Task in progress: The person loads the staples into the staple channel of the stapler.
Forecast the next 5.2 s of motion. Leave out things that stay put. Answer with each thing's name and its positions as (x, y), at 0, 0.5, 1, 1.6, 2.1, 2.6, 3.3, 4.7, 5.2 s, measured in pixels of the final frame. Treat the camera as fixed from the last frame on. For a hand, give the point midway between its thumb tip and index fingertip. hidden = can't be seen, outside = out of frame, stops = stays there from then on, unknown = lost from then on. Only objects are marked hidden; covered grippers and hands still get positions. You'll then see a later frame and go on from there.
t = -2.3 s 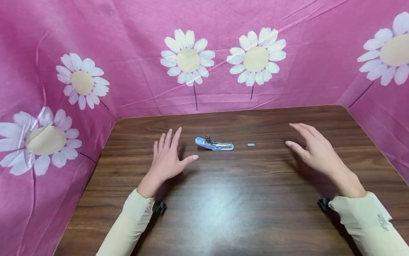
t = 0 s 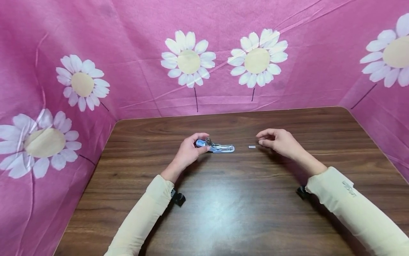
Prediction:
silver strip of staples: (252, 147) (252, 147) (251, 147) (251, 146) (252, 147) (252, 147) (250, 147) (252, 135) (251, 129)
right hand: (263, 140) (260, 143) (259, 144) (259, 145) (258, 147) (258, 147) (258, 148) (258, 136) (256, 130)

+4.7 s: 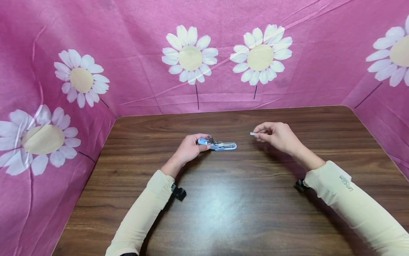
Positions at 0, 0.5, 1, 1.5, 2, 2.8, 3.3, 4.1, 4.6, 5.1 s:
silver strip of staples: (254, 134) (253, 128) (249, 128) (246, 129) (243, 131) (241, 131) (239, 131) (237, 132) stops
right hand: (260, 134) (258, 129) (254, 129) (252, 129) (249, 131) (245, 131) (243, 132) (241, 133) stops

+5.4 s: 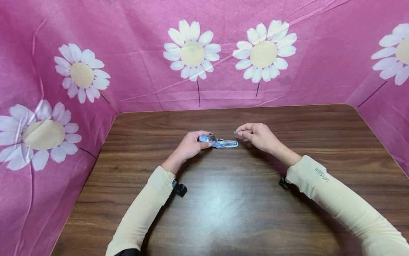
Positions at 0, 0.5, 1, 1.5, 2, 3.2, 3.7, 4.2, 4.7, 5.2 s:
silver strip of staples: (237, 133) (236, 134) (236, 134) (233, 135) (232, 136) (231, 139) stops
right hand: (242, 133) (241, 135) (241, 134) (238, 137) (237, 137) (236, 140) stops

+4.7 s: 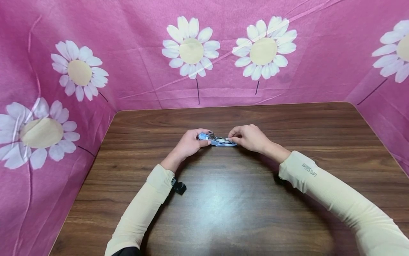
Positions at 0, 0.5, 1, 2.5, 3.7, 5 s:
right hand: (234, 140) (233, 140) (233, 140) (233, 140) (239, 133) (239, 133)

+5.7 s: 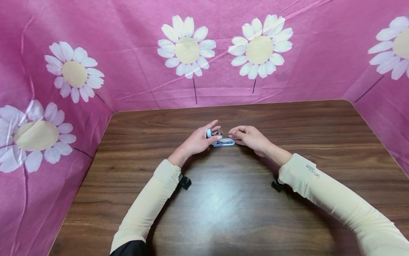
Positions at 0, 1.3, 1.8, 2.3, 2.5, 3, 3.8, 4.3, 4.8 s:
left hand: (223, 128) (218, 134) (219, 134) (222, 134) (222, 134) (224, 135) (227, 137) stops

